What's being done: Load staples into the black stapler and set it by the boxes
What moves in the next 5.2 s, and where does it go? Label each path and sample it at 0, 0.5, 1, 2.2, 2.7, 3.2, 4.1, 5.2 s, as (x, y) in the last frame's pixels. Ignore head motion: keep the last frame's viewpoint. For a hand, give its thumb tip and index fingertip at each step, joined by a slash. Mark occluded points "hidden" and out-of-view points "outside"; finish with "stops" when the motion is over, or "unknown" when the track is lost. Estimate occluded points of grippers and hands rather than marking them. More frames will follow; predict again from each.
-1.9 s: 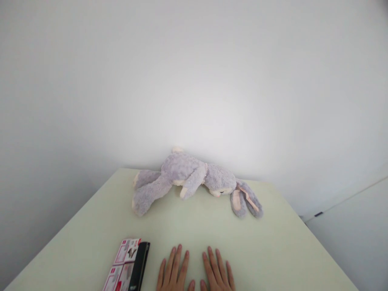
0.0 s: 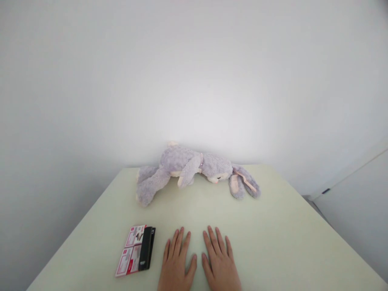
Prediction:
black stapler: (147, 248) (147, 248) (148, 247) (203, 224) (202, 224) (202, 224) (202, 224) (207, 233)
red and white staple box: (135, 259) (135, 259) (135, 259) (135, 259) (135, 259) (199, 263) (194, 257) (207, 269)
left hand: (190, 255)/(191, 234) (190, 255)/(191, 235) (150, 255)/(141, 242) (180, 252)/(181, 234) unknown
right hand: (205, 255)/(205, 233) (205, 255)/(206, 233) (206, 255)/(204, 234) (231, 218)/(224, 212) (218, 259)/(214, 255) (211, 259)/(210, 266) (206, 251)/(202, 254) (205, 249)/(200, 248)

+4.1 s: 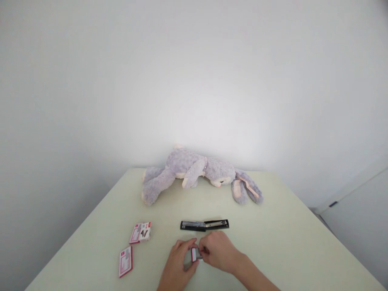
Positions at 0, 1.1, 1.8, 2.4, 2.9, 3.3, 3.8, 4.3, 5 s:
black stapler: (204, 226) (208, 233) (212, 242) (214, 242) (200, 243) (201, 242) (209, 247) (206, 247) (205, 248)
red and white staple box: (196, 254) (209, 262) (209, 262) (209, 262) (209, 262) (207, 262) (193, 251) (197, 257) (197, 257)
pink-bordered staple box: (125, 261) (125, 261) (125, 261) (125, 261) (125, 261) (125, 261) (125, 261) (126, 257) (186, 255)
strip of silver staples: hidden (197, 236) (200, 244) (203, 244) hidden hidden hidden hidden hidden
left hand: (192, 263)/(197, 241) (197, 243)/(195, 235) (202, 253)/(199, 243) (201, 254)/(200, 243) (200, 254)/(198, 243) (216, 279)/(223, 283) (186, 273)/(195, 236) (137, 251)/(130, 243) (193, 273)/(188, 246)
right hand: (207, 251)/(203, 254) (206, 249)/(202, 248) (208, 247)/(203, 240) (228, 244)/(226, 238) (208, 251)/(206, 244) (207, 249)/(205, 241) (209, 245)/(215, 251) (207, 249)/(211, 255) (206, 249)/(211, 254)

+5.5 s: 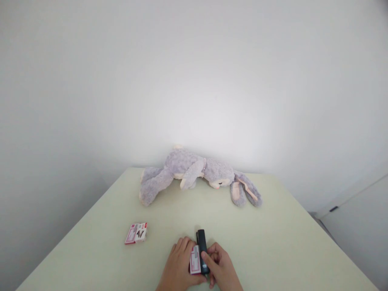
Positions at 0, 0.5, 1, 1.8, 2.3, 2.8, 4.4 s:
black stapler: (203, 251) (203, 251) (202, 251) (203, 252) (203, 252) (203, 252) (263, 238)
pink-bordered staple box: (195, 259) (254, 249) stops
pink-bordered staple box: (131, 234) (134, 233) (166, 264) (195, 260) (194, 260) (194, 260) (257, 244)
small white box with staple remover picture: (141, 232) (141, 232) (141, 232) (141, 232) (164, 230) (194, 238) (248, 226)
left hand: (205, 287)/(198, 253) (134, 239)/(138, 220) (160, 280)/(168, 248) (190, 262)/(190, 235) (161, 226)/(163, 222) (188, 239)/(192, 234) (187, 258)/(191, 241)
right hand: (204, 253)/(207, 258) (204, 252)/(207, 258) (204, 253)/(207, 259) (208, 256)/(209, 247) (198, 281)/(207, 243) (201, 280)/(204, 243) unknown

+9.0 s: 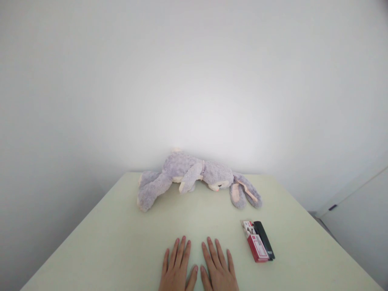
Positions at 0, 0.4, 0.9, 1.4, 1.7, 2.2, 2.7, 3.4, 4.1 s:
black stapler: (264, 240) (264, 240) (264, 240) (264, 240) (264, 240) (264, 240) (244, 243) (220, 252) (222, 255)
red and white staple box: (255, 255) (255, 255) (255, 255) (255, 255) (255, 255) (246, 258) (236, 261) (209, 263) (185, 265)
pink-bordered staple box: (256, 251) (256, 251) (256, 251) (256, 251) (256, 251) (246, 254) (237, 256) (196, 259) (158, 262)
pink-bordered staple box: (259, 247) (259, 247) (259, 247) (259, 247) (259, 247) (259, 247) (237, 250) (187, 256) (166, 239)
small white box with staple remover picture: (249, 228) (249, 228) (249, 228) (249, 228) (249, 228) (249, 228) (233, 229) (194, 232) (194, 232)
left hand: (192, 266)/(191, 244) (192, 266)/(191, 243) (192, 266)/(191, 244) (192, 266)/(191, 244) (192, 267)/(192, 244) (216, 263)/(214, 247) (231, 231)/(233, 237) (188, 256)/(182, 239) (158, 267)/(164, 249)

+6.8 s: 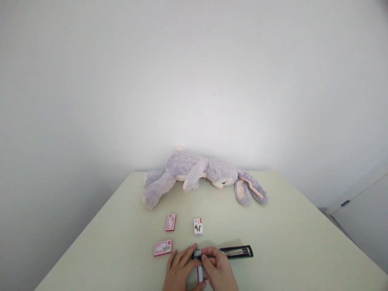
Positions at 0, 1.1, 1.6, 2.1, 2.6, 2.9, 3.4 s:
black stapler: (223, 253) (223, 253) (206, 249) (210, 248) (210, 248) (210, 248) (226, 244)
red and white staple box: (201, 274) (213, 271) (211, 273) (189, 272) (166, 262) (169, 257) (188, 249)
pink-bordered staple box: (163, 247) (163, 247) (163, 247) (163, 247) (163, 247) (166, 247) (184, 243)
pink-bordered staple box: (171, 221) (171, 221) (171, 221) (171, 221) (171, 221) (171, 221) (183, 227)
left hand: (200, 285)/(202, 263) (202, 276)/(203, 270) (211, 285)/(204, 261) (180, 278)/(179, 263) (166, 268)/(167, 258) (171, 255)/(169, 237) (189, 245)/(185, 231)
right hand: (200, 251)/(199, 255) (223, 269)/(225, 279) (211, 256)/(214, 252) (214, 255)/(214, 250) (215, 255)/(215, 250) (215, 255)/(215, 250) (222, 236)/(229, 242)

